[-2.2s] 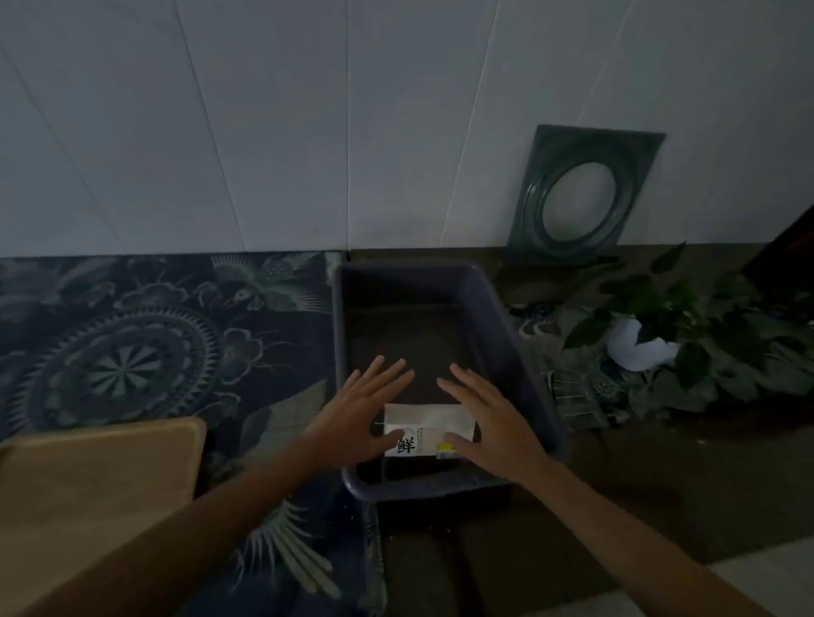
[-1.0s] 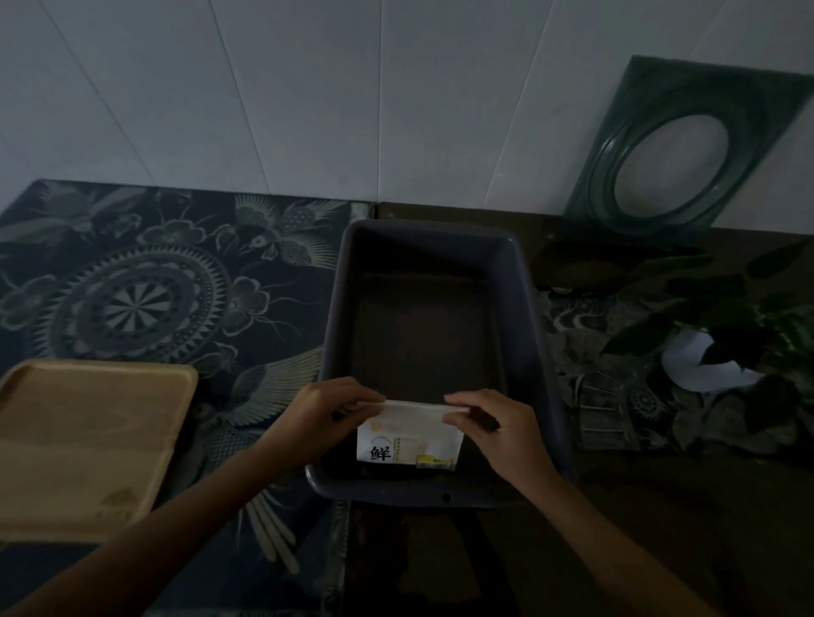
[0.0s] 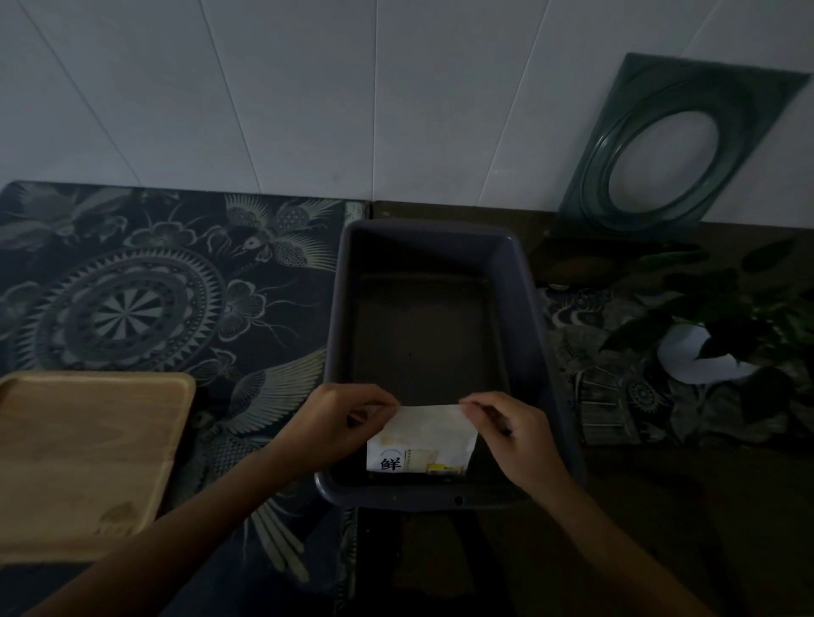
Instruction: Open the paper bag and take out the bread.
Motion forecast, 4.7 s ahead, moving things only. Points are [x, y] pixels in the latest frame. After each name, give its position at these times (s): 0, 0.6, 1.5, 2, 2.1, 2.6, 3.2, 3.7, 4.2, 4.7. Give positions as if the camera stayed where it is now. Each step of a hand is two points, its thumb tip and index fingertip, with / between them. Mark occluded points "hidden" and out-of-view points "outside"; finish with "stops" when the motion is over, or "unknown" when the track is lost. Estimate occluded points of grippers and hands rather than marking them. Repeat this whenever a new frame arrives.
white paper bag: [421, 439] [418, 436] [421, 418] [420, 418] [421, 419] [407, 423] [415, 422] stops
left hand: [393, 409]/[400, 405] [404, 399]/[405, 410] [404, 370]/[409, 378] [400, 358]/[406, 358] [401, 364]/[407, 363] [405, 376]/[410, 375] stops
right hand: [469, 405]/[459, 401] [445, 419]/[452, 395] [437, 473]/[437, 463] [439, 515]/[433, 507] [438, 514]/[434, 505] [421, 463]/[404, 431] [415, 461]/[403, 396] [399, 435]/[401, 389] [402, 441]/[403, 391] [402, 424]/[403, 389]

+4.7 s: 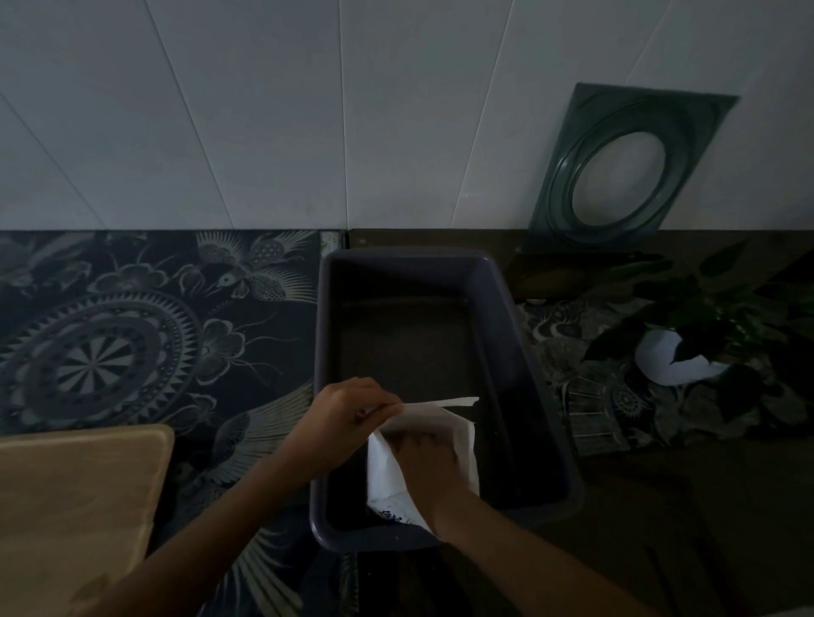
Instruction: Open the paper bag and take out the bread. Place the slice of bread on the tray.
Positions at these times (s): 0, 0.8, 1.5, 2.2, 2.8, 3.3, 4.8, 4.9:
white paper bag: [417, 458] [401, 465] [415, 471] [416, 463] stops
slice of brown bread: hidden [398, 472] [415, 447] [374, 421] [279, 515] outside [27, 581] [24, 580]
left hand: [394, 407]/[403, 403] [388, 400]/[399, 400] [367, 379]/[394, 388] [336, 417]/[344, 366] [223, 495]/[265, 463] outside/[121, 578] [10, 571]/[35, 570] [12, 570]/[31, 569]
right hand: [397, 457]/[395, 420] [406, 468]/[392, 412] [417, 444]/[419, 367] [390, 414]/[404, 329] [315, 517]/[337, 447] [161, 612]/[207, 558] [66, 558]/[64, 554] [65, 558]/[65, 553]

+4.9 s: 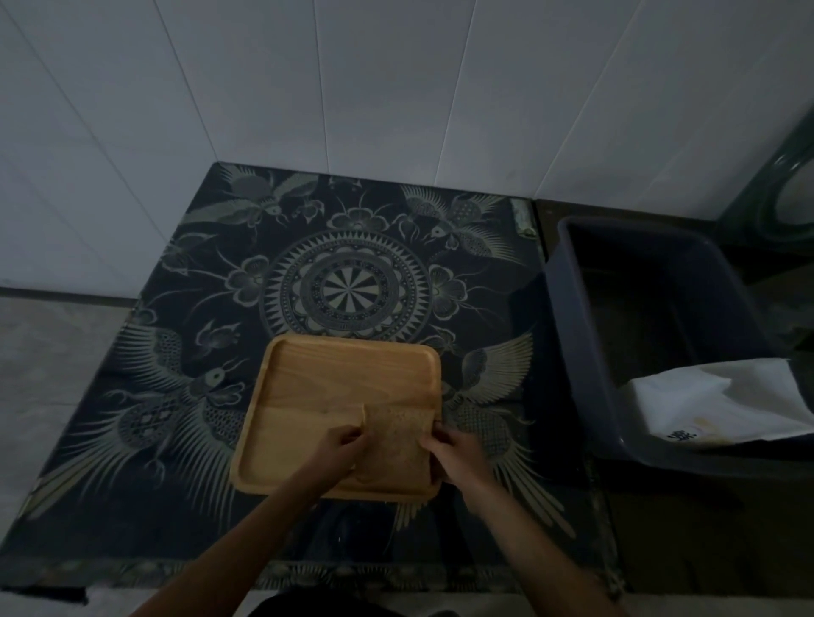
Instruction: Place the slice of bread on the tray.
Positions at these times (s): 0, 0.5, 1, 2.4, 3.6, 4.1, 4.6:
slice of brown bread: [396, 443] [398, 442] [383, 443] [291, 445] [286, 441] stops
left hand: [368, 436]/[373, 438] [370, 440]/[377, 420] [355, 438]/[354, 418] [264, 442]/[262, 431] [336, 428]/[336, 407] [366, 447]/[371, 429] [368, 442]/[369, 422]
right hand: [416, 433]/[416, 429] [420, 440]/[427, 426] [410, 436]/[419, 425] [324, 439]/[316, 447] [403, 418]/[411, 402] [418, 439]/[425, 435] [414, 443]/[422, 437]

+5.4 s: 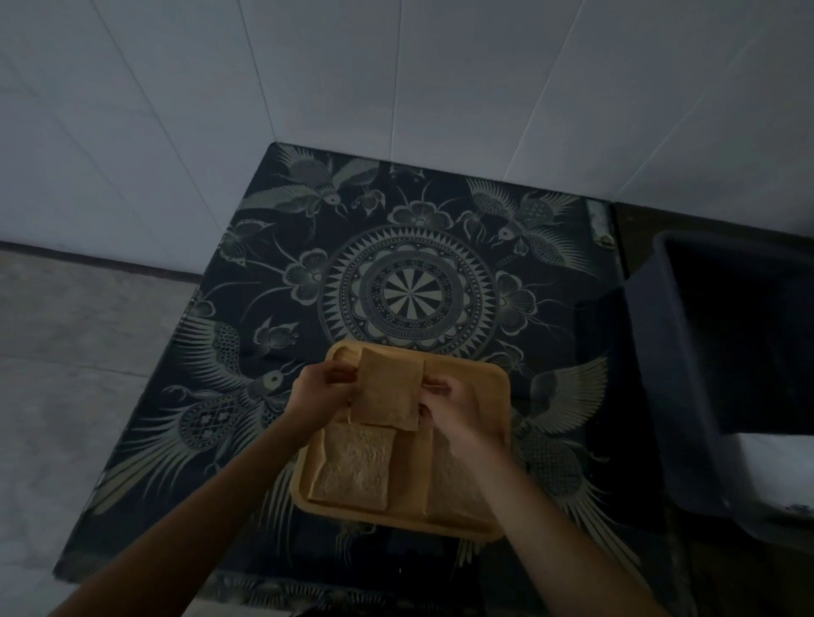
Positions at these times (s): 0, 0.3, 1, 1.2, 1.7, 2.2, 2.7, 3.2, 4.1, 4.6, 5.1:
slice of brown bread: [388, 389] [371, 384] stops
slice of brown bread: [455, 481] [455, 481] [455, 481] [455, 481] [455, 481] [455, 481] [463, 482] [469, 472] [471, 404] stops
left hand: [358, 389]/[359, 376] [342, 380]/[340, 367] [331, 380]/[337, 370] [329, 382]/[341, 380] [341, 397]/[336, 375] [424, 453]/[422, 438] [432, 483]/[431, 469] [438, 466]/[435, 450] [443, 399]/[442, 388] [438, 405]/[437, 392] [440, 406]/[437, 390]
right hand: [409, 386]/[421, 381] [394, 382]/[403, 376] [394, 389]/[398, 384] [395, 388]/[397, 383] [437, 401]/[438, 392] [501, 464]/[502, 451] [493, 485]/[496, 473] [496, 471]/[498, 459] [493, 408]/[495, 400] stops

